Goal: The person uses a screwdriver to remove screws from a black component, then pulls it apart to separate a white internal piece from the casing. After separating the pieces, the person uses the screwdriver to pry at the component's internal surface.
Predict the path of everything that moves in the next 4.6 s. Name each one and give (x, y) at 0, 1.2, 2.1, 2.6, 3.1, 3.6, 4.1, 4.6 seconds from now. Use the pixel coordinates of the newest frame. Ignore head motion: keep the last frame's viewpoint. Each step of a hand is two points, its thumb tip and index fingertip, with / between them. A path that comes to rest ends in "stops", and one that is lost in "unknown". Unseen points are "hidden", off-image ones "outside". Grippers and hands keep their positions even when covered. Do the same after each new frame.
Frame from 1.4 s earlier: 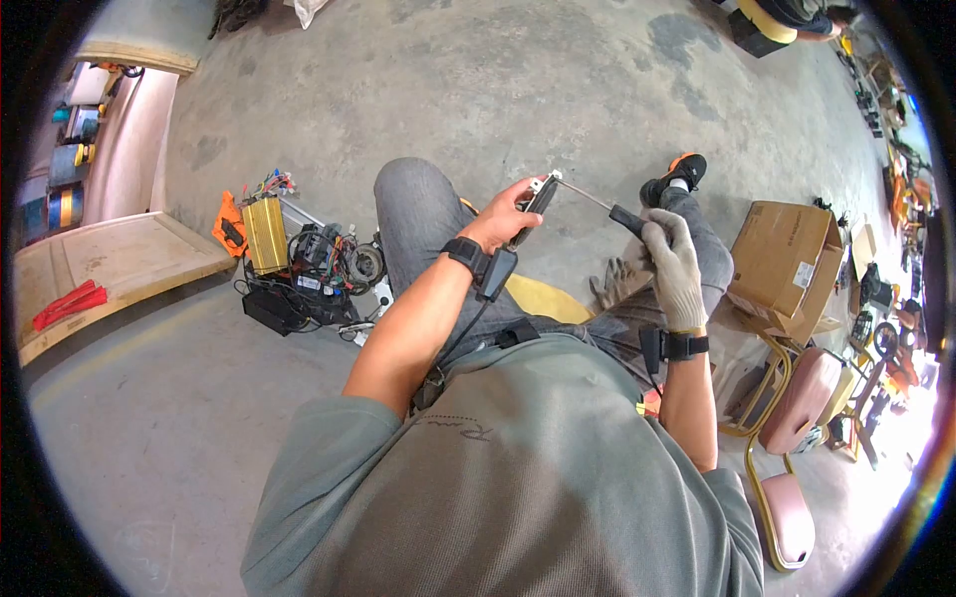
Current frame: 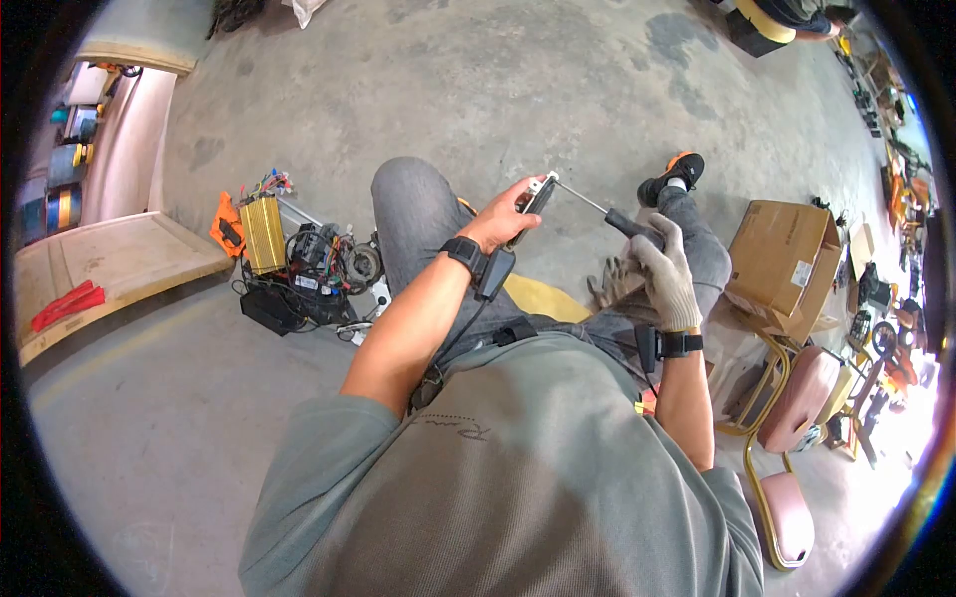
black oval component with white tabs: (536, 203) (536, 204) (535, 203) (534, 201) (522, 214) (521, 214) (514, 215) (515, 202)
screwdriver with black and red handle: (612, 216) (610, 217) (608, 218) (607, 211) (624, 180) (595, 175) (592, 178) (596, 167)
left hand: (541, 222)/(546, 179) (541, 222)/(546, 178) (541, 222)/(545, 179) (539, 219)/(544, 176) (528, 213)/(527, 209) (525, 223)/(530, 213) (520, 216)/(504, 207) (524, 206)/(529, 199)
right hand: (647, 231)/(644, 223) (648, 230)/(642, 223) (645, 225)/(636, 222) (636, 225)/(632, 216) (639, 185)/(634, 193) (601, 177)/(600, 187) (596, 178)/(594, 189) (618, 169)/(612, 174)

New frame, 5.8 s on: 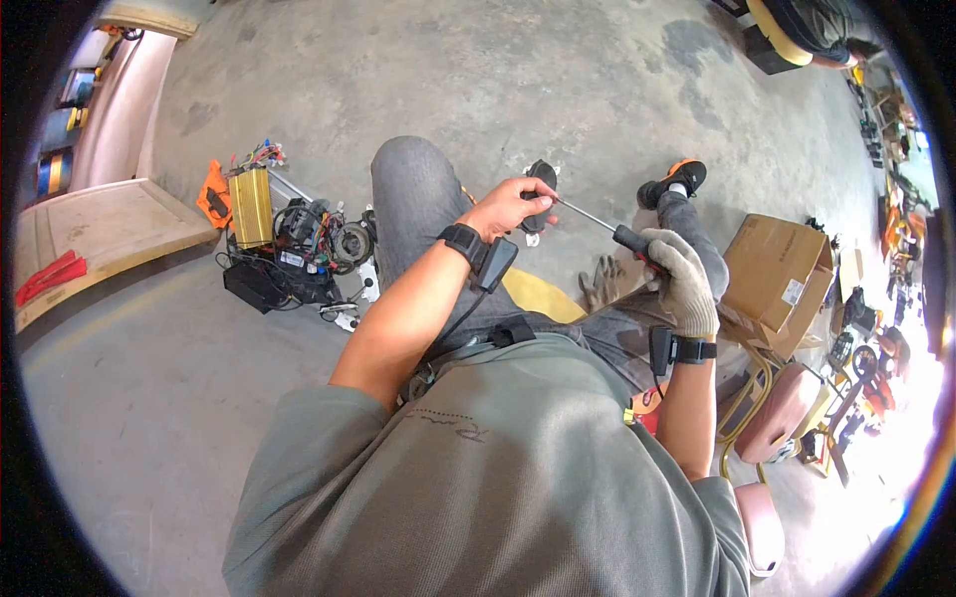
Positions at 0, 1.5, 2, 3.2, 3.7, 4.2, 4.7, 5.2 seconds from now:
screwdriver with black and red handle: (620, 233) (621, 241) (620, 242) (628, 214) (624, 211) (621, 212) (620, 216) (619, 221)
left hand: (550, 200)/(555, 199) (550, 222)/(554, 224) (548, 223)/(551, 227) (541, 202)/(544, 178) (539, 185)/(554, 175) (548, 191)/(558, 179) (549, 194)/(557, 182) (549, 198)/(556, 186)
right hand: (658, 249)/(643, 242) (655, 265)/(651, 242) (655, 256)/(657, 232) (663, 239)/(668, 220) (657, 236)/(664, 216) (654, 236)/(661, 216) (656, 241)/(664, 219) (656, 241)/(663, 224)

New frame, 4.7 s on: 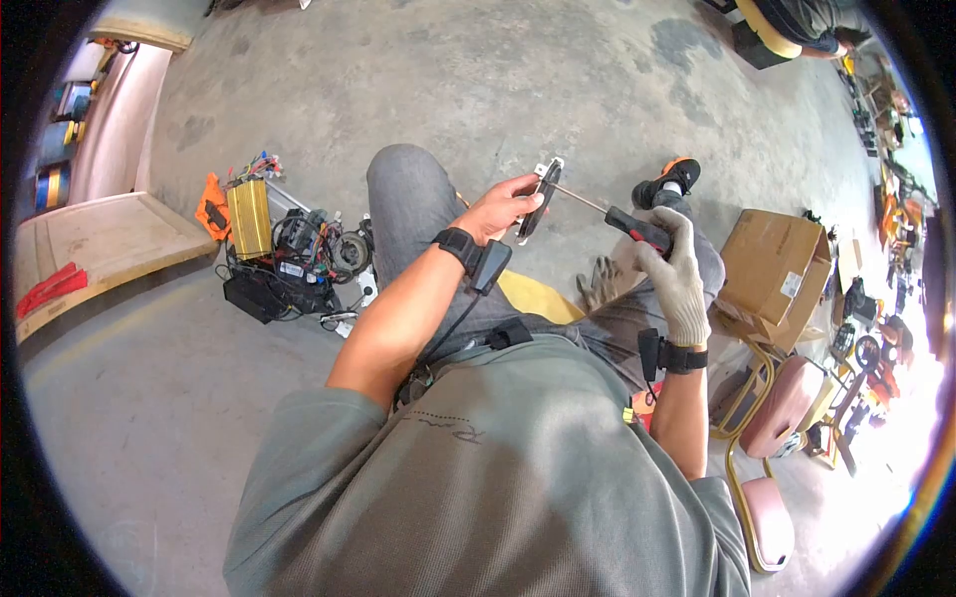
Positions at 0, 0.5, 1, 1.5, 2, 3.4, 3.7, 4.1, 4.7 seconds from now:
black oval component with white tabs: (541, 199) (541, 198) (540, 199) (539, 199) (539, 201) (536, 226) (529, 224) (521, 220) (515, 211)
screwdriver with black and red handle: (612, 215) (611, 220) (609, 221) (610, 220) (608, 225) (592, 191) (566, 189) (552, 190) (555, 191)
left hand: (541, 196)/(550, 184) (542, 201)/(549, 188) (542, 202)/(548, 185) (542, 204)/(547, 185) (543, 204)/(548, 188) (539, 235)/(545, 228) (528, 240)/(535, 224) (522, 235)/(524, 213) (521, 219)/(526, 219)
right hand: (648, 237)/(656, 216) (649, 238)/(656, 221) (647, 240)/(654, 219) (647, 239)/(655, 221) (644, 240)/(641, 232) (615, 196)/(611, 197) (577, 190)/(579, 195) (559, 192)/(563, 196) (565, 192)/(567, 194)

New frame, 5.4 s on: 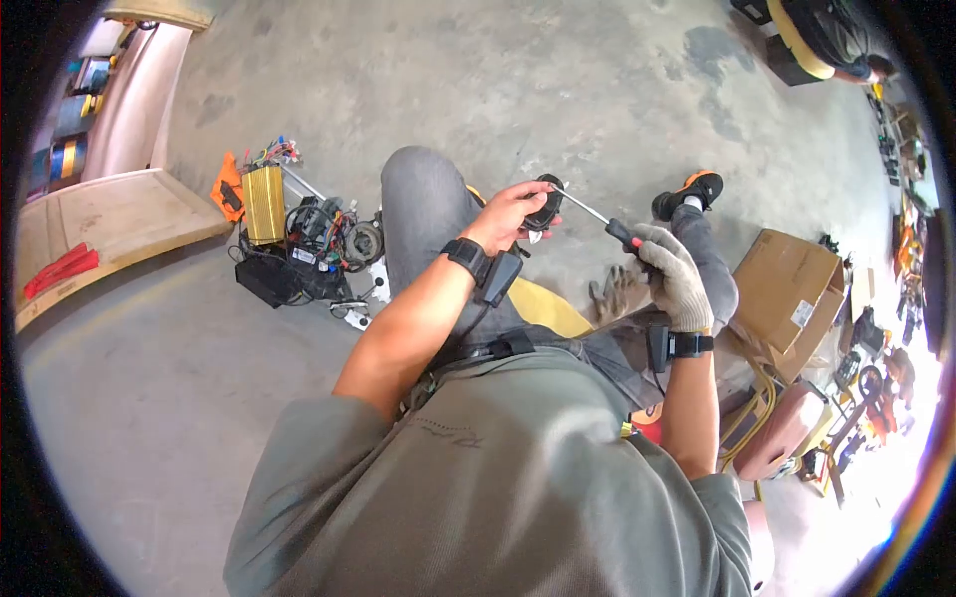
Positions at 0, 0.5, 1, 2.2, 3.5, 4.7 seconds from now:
screwdriver with black and red handle: (612, 227) (618, 254) (622, 256) (628, 253) (632, 251) (618, 238)
left hand: (543, 195)/(553, 190) (551, 203)/(557, 203) (556, 212)/(559, 211) (542, 223)/(547, 189) (548, 204)/(534, 182) (546, 206)/(546, 196)
right hand: (648, 246)/(636, 233) (650, 276)/(643, 259) (651, 284)/(646, 264) (658, 282)/(658, 259) (661, 278)/(660, 258) (644, 264)/(646, 245)

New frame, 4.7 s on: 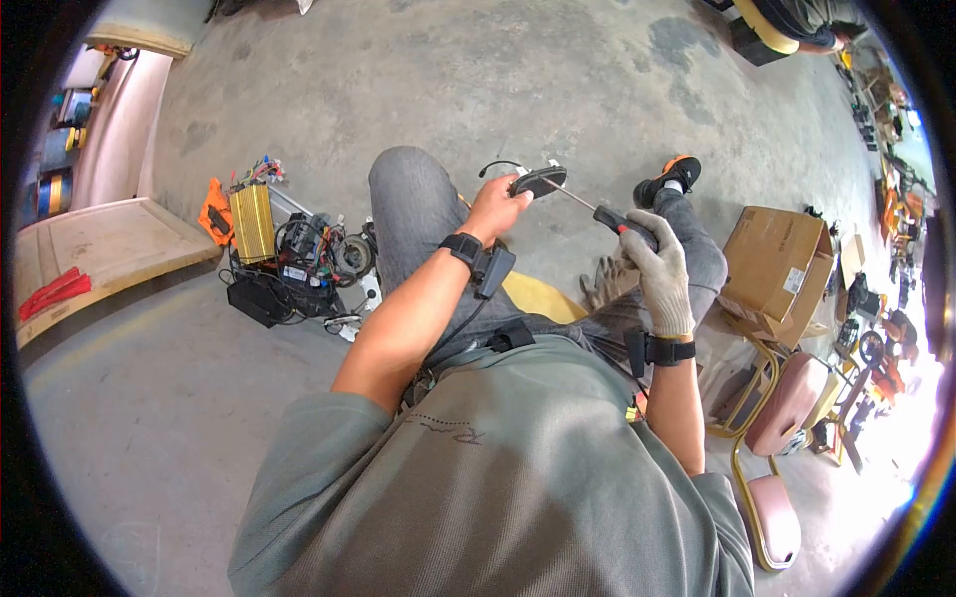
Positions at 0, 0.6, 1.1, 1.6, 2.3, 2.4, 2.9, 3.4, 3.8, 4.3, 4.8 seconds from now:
screwdriver with black and red handle: (602, 215) (598, 214) (591, 213) (585, 212) stops
right hand: (631, 236)/(630, 219) (624, 236)/(627, 217) (621, 230)/(632, 217) (617, 233)/(630, 218) (615, 230)/(635, 212) (617, 228)/(634, 215) (616, 224)/(634, 208) (610, 230)/(632, 212) (612, 229)/(628, 214) (615, 219)/(628, 211) (614, 217)/(621, 215)

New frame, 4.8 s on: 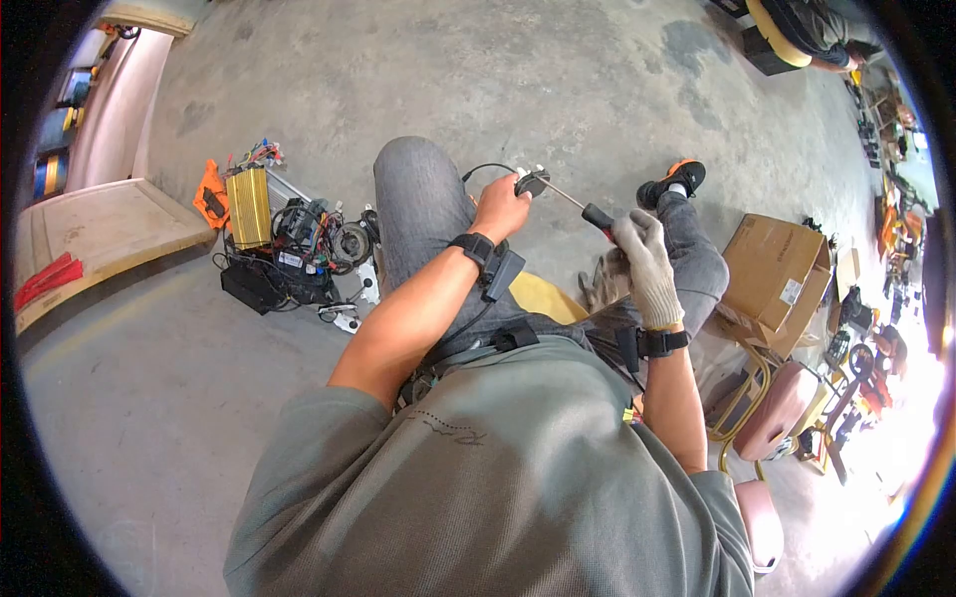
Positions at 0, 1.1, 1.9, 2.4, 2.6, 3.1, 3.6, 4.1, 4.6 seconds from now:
black oval component with white tabs: (532, 184) (549, 209) (512, 205) (507, 207) (504, 202) (513, 189) (537, 208) stops
screwdriver with black and red handle: (590, 212) (587, 165) (534, 153) (531, 155) (539, 152) (604, 175) (614, 232) (620, 236) (621, 237)
left hand: (528, 195)/(520, 184) (540, 210)/(533, 191) (517, 195)/(521, 185) (514, 195)/(521, 183) (515, 190)/(521, 190) (519, 169)/(530, 170) (546, 188)/(558, 192) (546, 189)/(558, 192) (550, 200)/(557, 204)
right hand: (625, 223)/(630, 220) (606, 173)/(602, 178) (541, 156)/(543, 160) (538, 157)/(539, 166) (547, 155)/(549, 160) (636, 197)/(629, 180) (644, 264)/(641, 239) (648, 267)/(647, 244) (647, 268)/(650, 242)

